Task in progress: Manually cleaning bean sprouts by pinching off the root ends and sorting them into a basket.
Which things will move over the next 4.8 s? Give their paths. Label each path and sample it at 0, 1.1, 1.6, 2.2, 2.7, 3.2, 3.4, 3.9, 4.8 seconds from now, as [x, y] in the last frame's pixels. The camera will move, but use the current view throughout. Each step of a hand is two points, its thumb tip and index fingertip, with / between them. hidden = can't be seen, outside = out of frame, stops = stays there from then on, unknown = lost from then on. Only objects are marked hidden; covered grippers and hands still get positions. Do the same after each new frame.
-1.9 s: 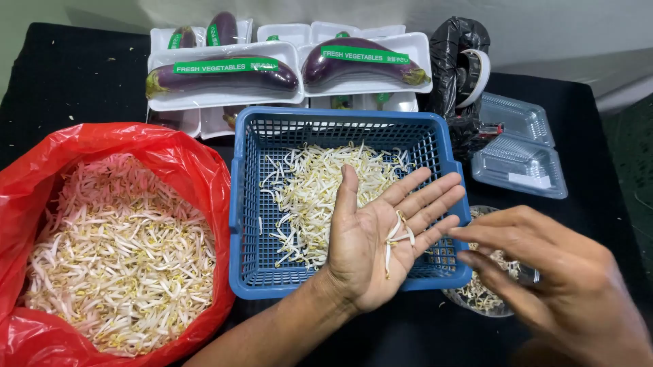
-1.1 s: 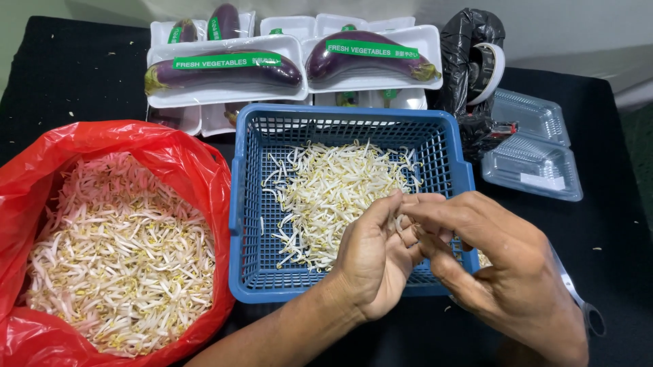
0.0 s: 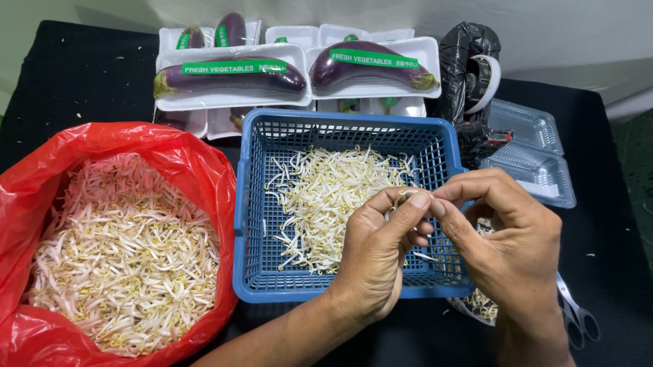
small bunch of bean sprouts: [394, 212] [409, 224] [401, 218] [406, 214] [397, 226] [412, 232] [419, 236] [411, 239] [384, 212]
left hand: [422, 197]/[426, 196] [384, 183]/[441, 181] [440, 215]/[441, 201] [427, 203]/[429, 203] [377, 179]/[429, 194] [391, 183]/[447, 192] [399, 186]/[453, 196] [391, 186]/[446, 193] [358, 163]/[417, 156]
right hand: [433, 201]/[440, 199] [423, 220]/[419, 204] [445, 213]/[450, 206] [441, 206]/[448, 207] [497, 225]/[497, 229] [430, 244]/[425, 221] [441, 253]/[434, 222] [428, 251]/[427, 240] [470, 225]/[472, 224]

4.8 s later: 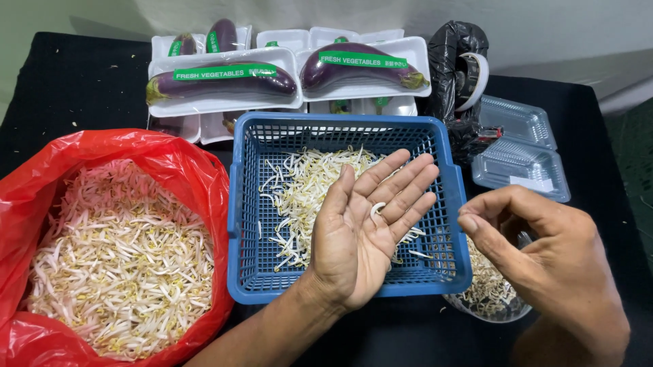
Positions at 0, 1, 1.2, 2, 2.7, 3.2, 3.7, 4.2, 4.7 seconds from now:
small bunch of bean sprouts: [377, 211] [557, 241] [538, 261] [396, 293] hidden hidden hidden hidden hidden
handful of bean sprouts: hidden hidden hidden hidden hidden hidden hidden [112, 232] [112, 249]
left hand: [348, 163]/[407, 155] [544, 305]/[572, 265] [539, 287]/[549, 249] [390, 294]/[394, 292] [406, 288]/[409, 289] [252, 231]/[279, 200] [165, 251]/[167, 221] [128, 232]/[130, 214] [97, 229]/[94, 230]
right hand: [463, 222]/[465, 221] [576, 253]/[578, 251] [544, 266]/[540, 263] [395, 307]/[401, 288] [417, 285]/[415, 293] [530, 261]/[531, 265] [574, 232]/[565, 205] [560, 215]/[559, 197] [531, 210]/[533, 187]

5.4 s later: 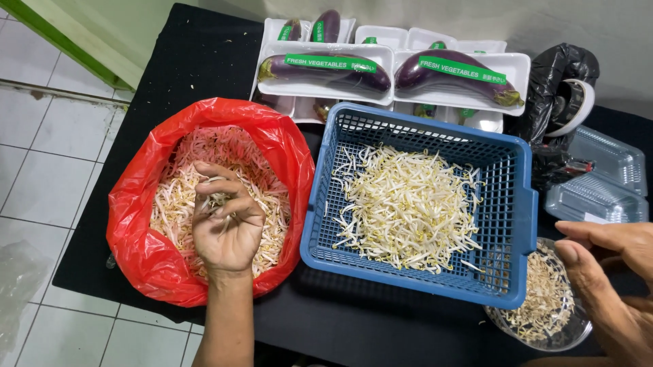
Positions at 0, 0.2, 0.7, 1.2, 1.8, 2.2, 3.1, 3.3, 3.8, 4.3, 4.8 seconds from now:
handful of bean sprouts: [216, 201] [225, 201] [225, 198] [371, 236] [399, 238] [425, 250] [407, 236] [404, 232] [420, 253] [420, 253] [439, 234]
left hand: [208, 189]/[199, 171] [207, 179]/[206, 157] [220, 180]/[216, 166] [383, 201]/[429, 191] [390, 188]/[449, 196] [429, 206]/[481, 206] [444, 228]/[451, 220] [439, 223]/[442, 218] [440, 225]/[441, 227] [414, 198]/[475, 209] [452, 188]/[493, 188]
right hand: [559, 248]/[566, 222] [557, 246]/[564, 222] [538, 246]/[543, 220] [417, 269]/[414, 233] [556, 308]/[561, 292] [480, 263]/[485, 243] [454, 229]/[449, 245] [454, 242]/[450, 233] [454, 243]/[449, 245] [553, 281]/[549, 275] [470, 216]/[477, 213]

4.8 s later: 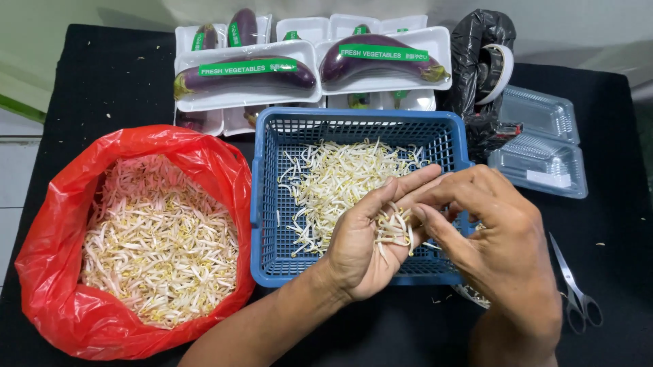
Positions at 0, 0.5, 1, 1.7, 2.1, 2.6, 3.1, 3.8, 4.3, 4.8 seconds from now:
handful of bean sprouts: [393, 228] [383, 222] [376, 220] [381, 224] [405, 251] [415, 273] [391, 227] [377, 219] stops
left hand: [395, 180]/[438, 171] [415, 197]/[421, 191] [406, 189]/[409, 190] [370, 173]/[416, 173] [414, 205]/[448, 221] [455, 245]/[476, 268] [425, 212]/[428, 219] [404, 196]/[410, 187] [406, 198]/[407, 195] [412, 203]/[413, 198]
right hand: [414, 209]/[420, 205] [420, 192]/[430, 193] [409, 194]/[415, 186] [505, 272]/[501, 253] [444, 223]/[432, 206] [406, 230]/[393, 233] [435, 204]/[427, 199] [413, 194]/[409, 197] [416, 195]/[418, 205] [411, 201]/[415, 205]

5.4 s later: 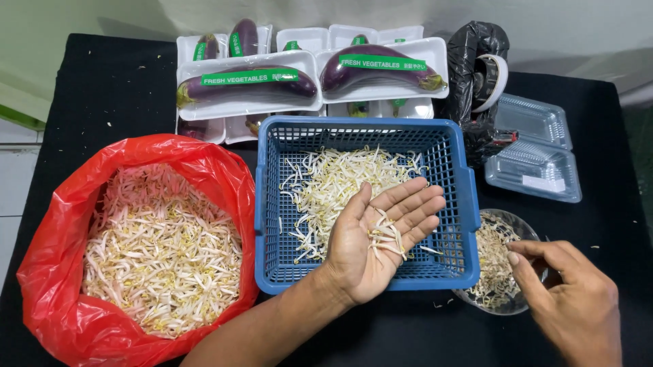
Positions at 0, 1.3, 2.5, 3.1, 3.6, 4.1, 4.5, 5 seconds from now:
handful of bean sprouts: [385, 236] [389, 236] [385, 232] [403, 245] [398, 243] [395, 240] [392, 237] [388, 234]
left hand: [369, 181]/[425, 183] [405, 205]/[408, 200] [383, 194]/[415, 183] [420, 215]/[431, 214] [415, 210]/[417, 206] [423, 220]/[421, 216] [417, 216]/[415, 219] [396, 196]/[402, 207]
right hand: [512, 258]/[511, 247] [417, 213]/[421, 194] [401, 269]/[406, 244] [446, 225]/[446, 222] [423, 232]/[432, 214] [430, 215]/[434, 211] [426, 215]/[430, 216] [491, 232]/[488, 237]

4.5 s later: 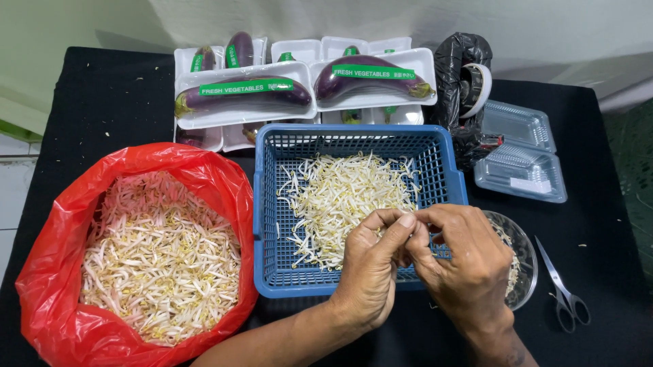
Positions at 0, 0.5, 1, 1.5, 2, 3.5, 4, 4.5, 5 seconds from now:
handful of bean sprouts: [386, 240] [383, 237] [392, 239] [398, 245] [401, 245] [393, 237] [398, 237] [387, 234] [387, 239]
left hand: [409, 218]/[407, 221] [389, 200]/[395, 211] [371, 187]/[434, 201] [402, 207]/[420, 220] [402, 211]/[429, 215] [374, 191]/[422, 193] [412, 219]/[419, 202] [424, 221]/[422, 213] [359, 188]/[419, 198]
right hand: [418, 217]/[422, 217] [481, 232]/[478, 237] [469, 241]/[463, 228] [418, 251]/[413, 238] [415, 254]/[417, 244] [409, 233]/[408, 221] [431, 223]/[427, 216] [425, 216]/[428, 220] [522, 217]/[515, 236]

